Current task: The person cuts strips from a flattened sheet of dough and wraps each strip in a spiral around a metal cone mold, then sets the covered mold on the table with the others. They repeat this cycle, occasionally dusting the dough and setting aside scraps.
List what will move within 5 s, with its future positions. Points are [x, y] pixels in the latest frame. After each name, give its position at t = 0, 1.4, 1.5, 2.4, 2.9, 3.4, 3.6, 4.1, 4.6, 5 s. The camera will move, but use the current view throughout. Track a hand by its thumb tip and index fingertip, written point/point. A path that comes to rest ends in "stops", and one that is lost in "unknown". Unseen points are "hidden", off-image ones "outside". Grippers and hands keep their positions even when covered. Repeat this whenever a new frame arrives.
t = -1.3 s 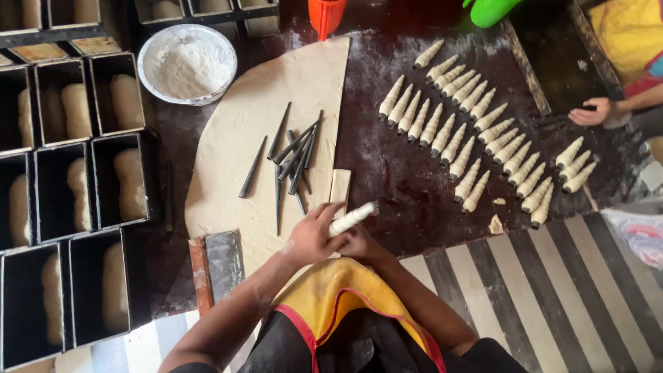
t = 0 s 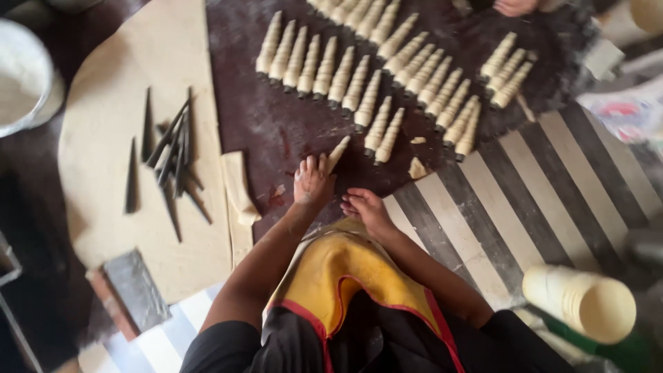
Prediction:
dough-wrapped cone mold: [336, 155] [313, 154] stops
metal cone mold: [170, 210] [170, 210] [170, 210] [170, 210] [170, 210] [170, 210] [170, 210] [170, 210] [186, 186] [176, 198]
strip of dough: [238, 189] [238, 189] [238, 189] [238, 189] [238, 189] [238, 189] [238, 189] [238, 189] [251, 177] [260, 152]
left hand: [335, 177]/[324, 154] [311, 264]/[315, 258] [314, 262]/[318, 255] [303, 260]/[305, 256] [288, 278]/[290, 266] [294, 259]/[301, 248] [299, 272]/[303, 267] [285, 269]/[292, 264] [197, 187]/[186, 181] [198, 195]/[184, 185]
right hand: [353, 197]/[348, 191] [340, 245]/[338, 241] [332, 223]/[331, 225] [339, 207]/[335, 207] [338, 202]/[334, 201] [337, 208]/[334, 207] [338, 206]/[335, 206] [337, 195]/[332, 195] [274, 212]/[267, 199] [293, 137]/[282, 132]

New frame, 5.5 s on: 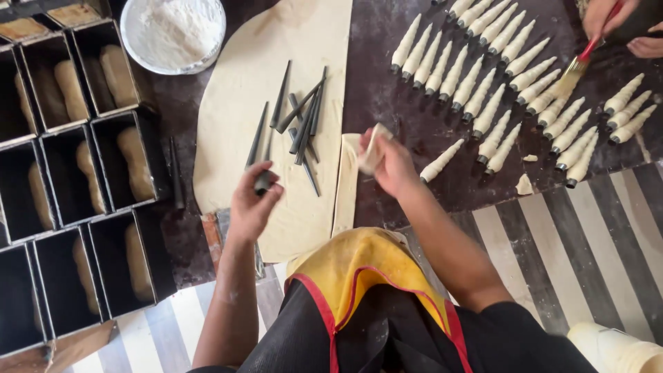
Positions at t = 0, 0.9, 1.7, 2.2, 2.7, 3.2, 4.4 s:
metal cone mold: [265, 171] [376, 186] [367, 189] [373, 189] [369, 200] [375, 204] [394, 194]
strip of dough: [370, 148] [379, 195] [379, 190] [380, 193] [384, 197] [390, 192] [395, 185]
left hand: [276, 182]/[268, 166] [331, 205]/[333, 199] [333, 214]/[333, 209] [332, 209]/[336, 208] [336, 212]/[333, 203] [332, 205]/[340, 200] [345, 200]/[350, 202]
right hand: [383, 136]/[372, 133] [364, 192]/[358, 186] [375, 183]/[368, 177] [372, 184]/[365, 180] [376, 184]/[370, 178] [381, 178]/[374, 172] [380, 183]/[369, 172]

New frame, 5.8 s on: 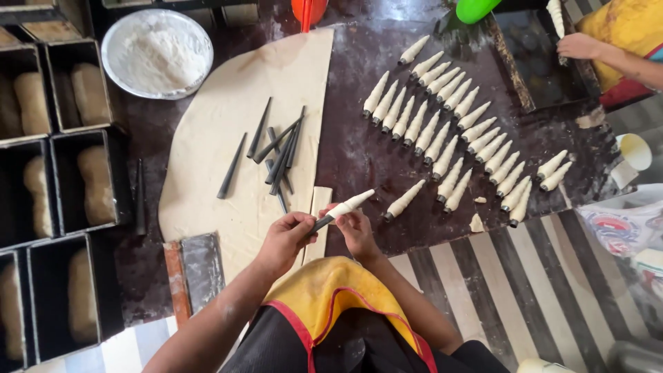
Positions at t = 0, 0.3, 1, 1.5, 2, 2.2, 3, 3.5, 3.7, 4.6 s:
metal cone mold: [338, 211] [344, 218] [354, 211] [357, 206] [348, 202] [349, 206] [352, 194] [370, 194] [377, 184] [380, 201]
strip of dough: [348, 206] [355, 216] [362, 210] [361, 205] [351, 200] [352, 205] [353, 194] [370, 194] [377, 184] [380, 201]
left hand: [309, 218]/[312, 222] [307, 220]/[309, 218] [305, 211]/[317, 211] [307, 214]/[313, 214] [311, 216]/[313, 212] [317, 219]/[315, 214] [323, 216]/[319, 215] [313, 216]/[310, 213] [316, 215]/[311, 206] [327, 211]/[320, 200]
right hand: [339, 217]/[330, 208] [334, 221]/[328, 209] [333, 217]/[327, 206] [334, 216]/[330, 201] [330, 218]/[329, 205] [331, 221]/[327, 204] [336, 218]/[331, 202] [327, 218]/[325, 202] [325, 213]/[322, 207] [322, 220]/[315, 213]

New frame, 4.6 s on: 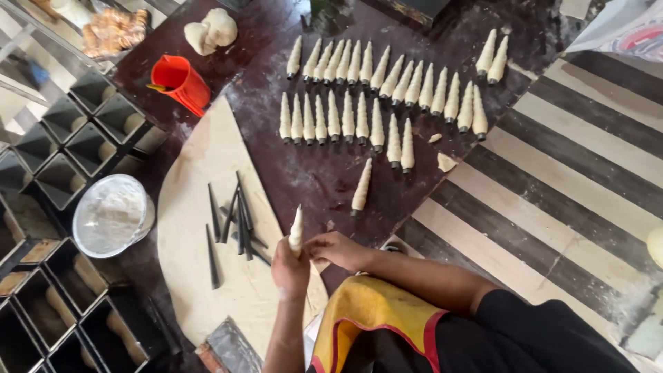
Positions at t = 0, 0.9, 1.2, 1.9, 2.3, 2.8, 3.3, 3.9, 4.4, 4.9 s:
metal cone mold: [296, 232] [295, 206] [298, 186] stops
metal cone mold: [240, 228] [240, 228] [240, 228] [229, 233] [250, 255] [262, 253] [257, 257] [262, 263] [258, 261] [264, 259]
strip of dough: [296, 232] [295, 206] [298, 186] stops
strip of dough: [309, 270] [309, 270] [309, 270] [280, 244] [268, 244] [283, 242] [261, 253] [266, 249] [260, 251] [275, 254]
left hand: [304, 245]/[293, 241] [306, 217]/[295, 212] [263, 262]/[255, 256] [243, 251]/[232, 242] [256, 282]/[258, 271] [261, 273]/[261, 266] [256, 273]/[257, 264] [264, 278]/[277, 271] [255, 277]/[268, 274] [266, 282]/[268, 273]
right hand: [311, 252]/[303, 250] [331, 250]/[329, 248] [318, 247]/[315, 245] [310, 211]/[299, 221] [292, 222]/[288, 220] [298, 228]/[293, 227] [290, 231]/[286, 230] [290, 229]/[283, 228] [291, 232]/[282, 226] [296, 232]/[290, 232]

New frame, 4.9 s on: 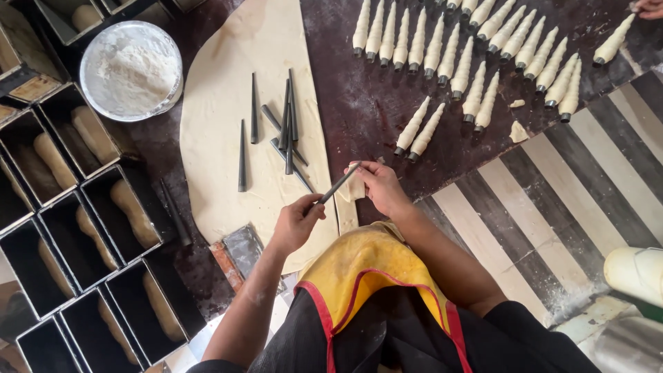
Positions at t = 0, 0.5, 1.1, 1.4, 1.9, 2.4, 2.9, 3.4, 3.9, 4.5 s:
metal cone mold: [335, 188] [332, 193] [339, 194] [310, 198] [309, 196] [311, 212] [321, 184] [320, 192] [327, 180] [336, 175]
strip of dough: [352, 188] [356, 191] [352, 195] [330, 194] [322, 196] [323, 193] [326, 186] [322, 197] [324, 187] [335, 179]
left hand: [320, 208]/[321, 199] [317, 210]/[318, 204] [327, 208]/[328, 204] [320, 199]/[318, 190] [320, 199]/[322, 189] [318, 197]/[334, 200] [312, 189]/[315, 182] [306, 187]/[310, 188] [308, 181]/[313, 181] [312, 183]/[317, 181]
right hand: [359, 168]/[350, 165] [365, 173]/[358, 168] [364, 168]/[359, 168] [352, 162]/[347, 163] [354, 151]/[344, 146] [357, 152]/[346, 145] [356, 152]/[342, 144] [353, 158]/[341, 146] [353, 164]/[342, 154] [353, 170]/[343, 160]

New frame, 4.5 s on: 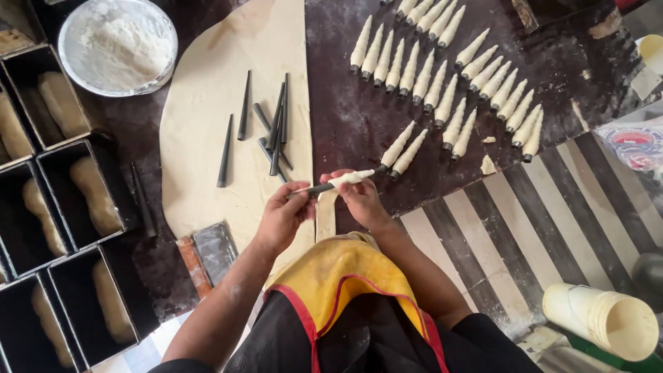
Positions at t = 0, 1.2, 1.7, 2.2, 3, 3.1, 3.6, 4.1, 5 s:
metal cone mold: [338, 182] [322, 189] [354, 189] [340, 173] [350, 188] [353, 189] [350, 184] [349, 190] [344, 184]
strip of dough: [346, 181] [328, 187] [356, 189] [342, 172] [350, 188] [353, 189] [350, 184] [349, 190] [344, 184]
left hand: [300, 193]/[305, 192] [286, 188]/[290, 185] unknown
right hand: [343, 186]/[334, 175] [323, 201]/[318, 192] [334, 170]/[331, 160] [330, 187]/[329, 173] [334, 206]/[332, 191] [334, 204]/[331, 190] [334, 201]/[332, 190] [333, 206]/[329, 198] [327, 206]/[325, 203]

